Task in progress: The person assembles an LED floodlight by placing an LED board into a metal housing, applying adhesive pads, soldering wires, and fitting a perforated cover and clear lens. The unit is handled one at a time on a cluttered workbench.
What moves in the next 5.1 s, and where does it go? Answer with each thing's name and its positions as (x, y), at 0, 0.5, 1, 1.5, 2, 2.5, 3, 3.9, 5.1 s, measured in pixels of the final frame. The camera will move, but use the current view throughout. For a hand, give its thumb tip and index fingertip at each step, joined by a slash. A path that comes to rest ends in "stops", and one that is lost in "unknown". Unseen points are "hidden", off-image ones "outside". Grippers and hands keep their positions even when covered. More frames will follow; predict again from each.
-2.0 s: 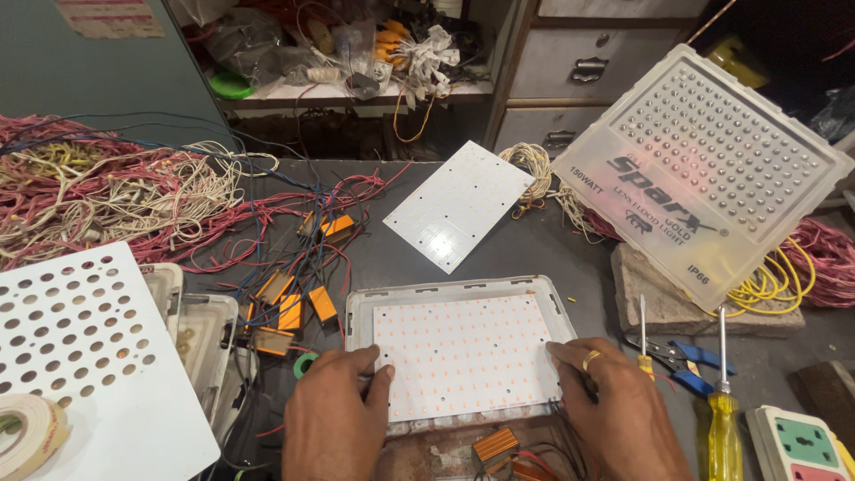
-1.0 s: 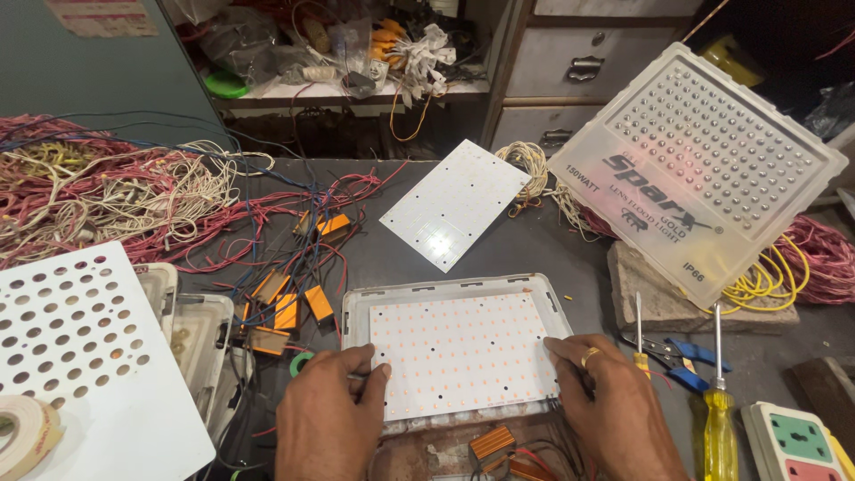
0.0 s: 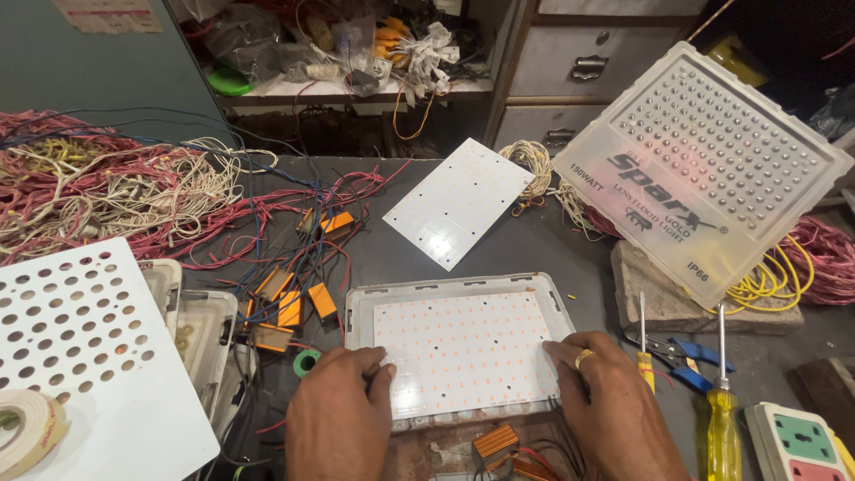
red-handled soldering iron: hidden hidden hidden hidden hidden outside outside outside (792, 398)
orange ribbed LED driver with wires: (496, 441) (496, 441) (496, 441) (496, 441) (496, 441) (497, 445) (527, 460) hidden hidden
left hand: (389, 368)/(376, 349) (420, 402)/(427, 359) (445, 387)/(431, 358) (447, 384)/(432, 342) (487, 403)/(471, 391) (497, 467)/(486, 448) (553, 478)/(548, 439) outside/(558, 435) outside/(560, 436)
right hand: (567, 375)/(550, 345) (539, 369)/(542, 345) (502, 381)/(504, 350) (458, 363)/(469, 315) (587, 381)/(586, 381) outside/(598, 471) (596, 476)/(605, 468) outside (773, 391)/(770, 387)

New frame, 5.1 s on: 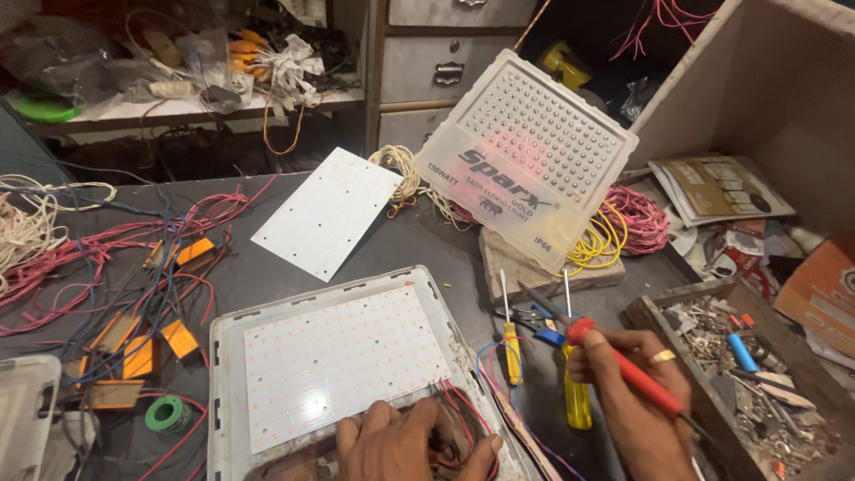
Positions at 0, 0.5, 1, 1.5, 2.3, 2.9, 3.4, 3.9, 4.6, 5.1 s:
red-handled soldering iron: (592, 342) (582, 354) (566, 351) (558, 358) (618, 326) (568, 379) (562, 390) (568, 378) (567, 379) (559, 388)
left hand: (491, 455)/(441, 421) (489, 459)/(446, 426) (489, 463)/(443, 429) (487, 465)/(440, 426) (462, 436)/(431, 434) (437, 445)/(423, 400) (435, 435)/(423, 404) (456, 420)/(438, 414) (471, 442)/(442, 431) (452, 434)/(436, 431)
right hand: (594, 339)/(595, 336) (584, 347)/(585, 348) (565, 345)/(569, 350) (559, 348)/(562, 351) (654, 320)/(653, 331) (579, 381)/(585, 377) (576, 399)/(583, 389) (584, 378)/(593, 377) (582, 376)/(591, 375) (581, 395)/(578, 387)

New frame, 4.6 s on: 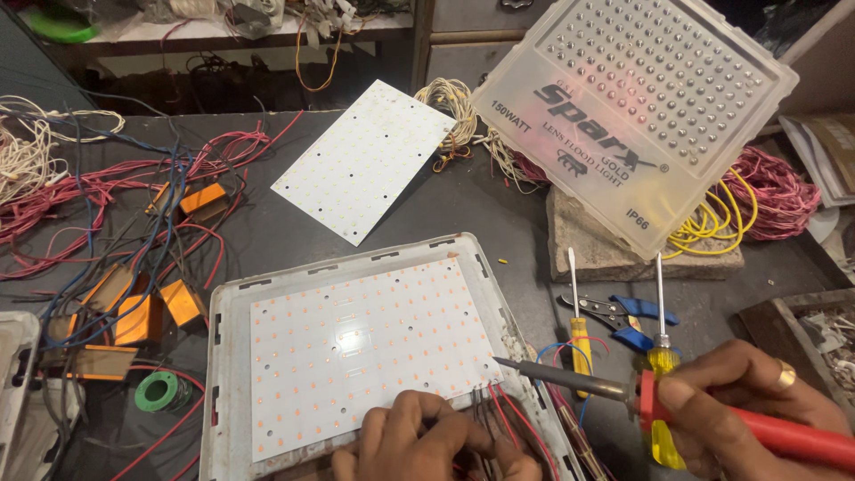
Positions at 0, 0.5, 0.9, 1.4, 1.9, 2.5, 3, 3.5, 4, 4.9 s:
red-handled soldering iron: (668, 405) (656, 414) (651, 412) (645, 415) (643, 415) (684, 397) (677, 403) (664, 408) (655, 412) (652, 419)
left hand: (521, 468)/(483, 446) (496, 452)/(475, 445) (481, 437)/(464, 446) (483, 437)/(463, 451) (480, 437)/(465, 450) (487, 439)/(467, 450) (503, 444)/(486, 420) (503, 441)/(490, 428) (505, 446)/(489, 433) (497, 428)/(480, 423)
right hand: (677, 393)/(690, 393) (674, 418)/(670, 406) (672, 425)/(669, 411) (650, 416)/(657, 410) (648, 415)/(659, 406) (700, 395)/(712, 404) (687, 394)/(690, 391) (673, 412)/(684, 403) (669, 419)/(682, 410) (657, 420)/(673, 413)

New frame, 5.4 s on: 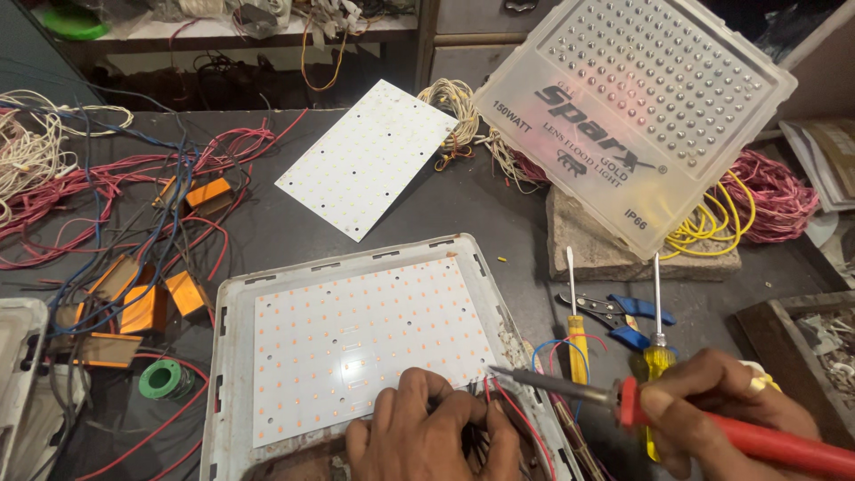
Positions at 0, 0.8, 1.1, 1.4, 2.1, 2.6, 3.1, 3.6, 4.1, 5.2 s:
red-handled soldering iron: (655, 409) (648, 414) (648, 415) (648, 415) (670, 406) (669, 406) (669, 406) (660, 412) (661, 410) (693, 389)
left hand: (495, 421)/(478, 416) (495, 421)/(479, 421) (498, 418)/(480, 421) (498, 422)/(478, 420) (496, 423)/(477, 419) (499, 422)/(480, 425) (500, 429)/(479, 425) (495, 433)/(478, 420) (517, 430)/(496, 422) (520, 444)/(501, 439)
right hand: (668, 413)/(672, 410) (662, 419)/(670, 409) (658, 419)/(666, 408) (651, 416)/(666, 409) (682, 401)/(686, 410) (680, 403)/(684, 402) (681, 401)/(685, 403) (668, 416)/(677, 407) (667, 412)/(677, 406) (712, 383)/(709, 381)

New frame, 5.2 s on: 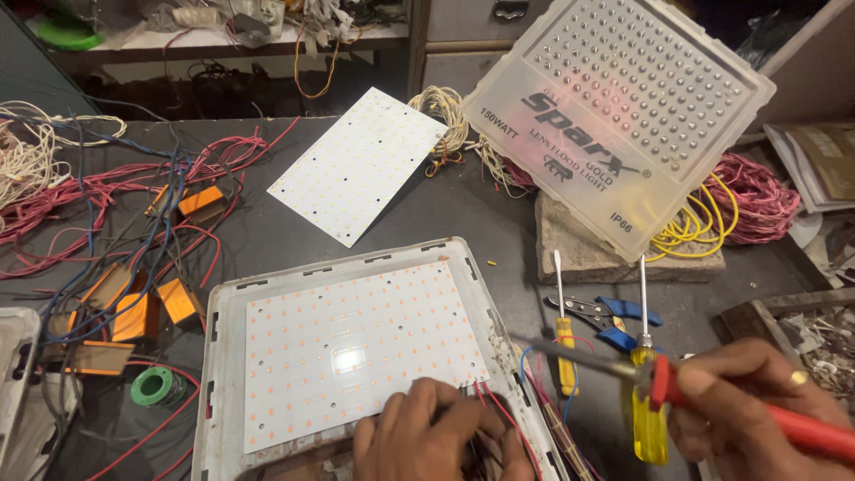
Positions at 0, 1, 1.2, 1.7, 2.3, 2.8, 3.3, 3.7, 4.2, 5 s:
grey metal floodlight housing: (375, 416) (375, 416) (375, 416) (330, 442) (326, 442) (344, 430) (346, 427) (346, 427) (346, 427) (361, 407)
red-handled soldering iron: (679, 389) outside hidden hidden hidden hidden outside outside outside hidden
orange ribbed LED driver with wires: hidden (421, 457) (421, 457) (378, 466) (370, 471) (380, 477) (386, 471) (387, 476) outside hidden
left hand: (510, 446)/(491, 441) (424, 436)/(395, 442) (374, 474)/(360, 459) outside outside/(334, 474) outside outside/(355, 471) outside/(360, 467) (379, 473)/(359, 455) (212, 392)/(183, 356)
right hand: (698, 383)/(696, 381) outside outside outside outside outside outside outside (472, 451)/(488, 438) (518, 373)/(522, 339)

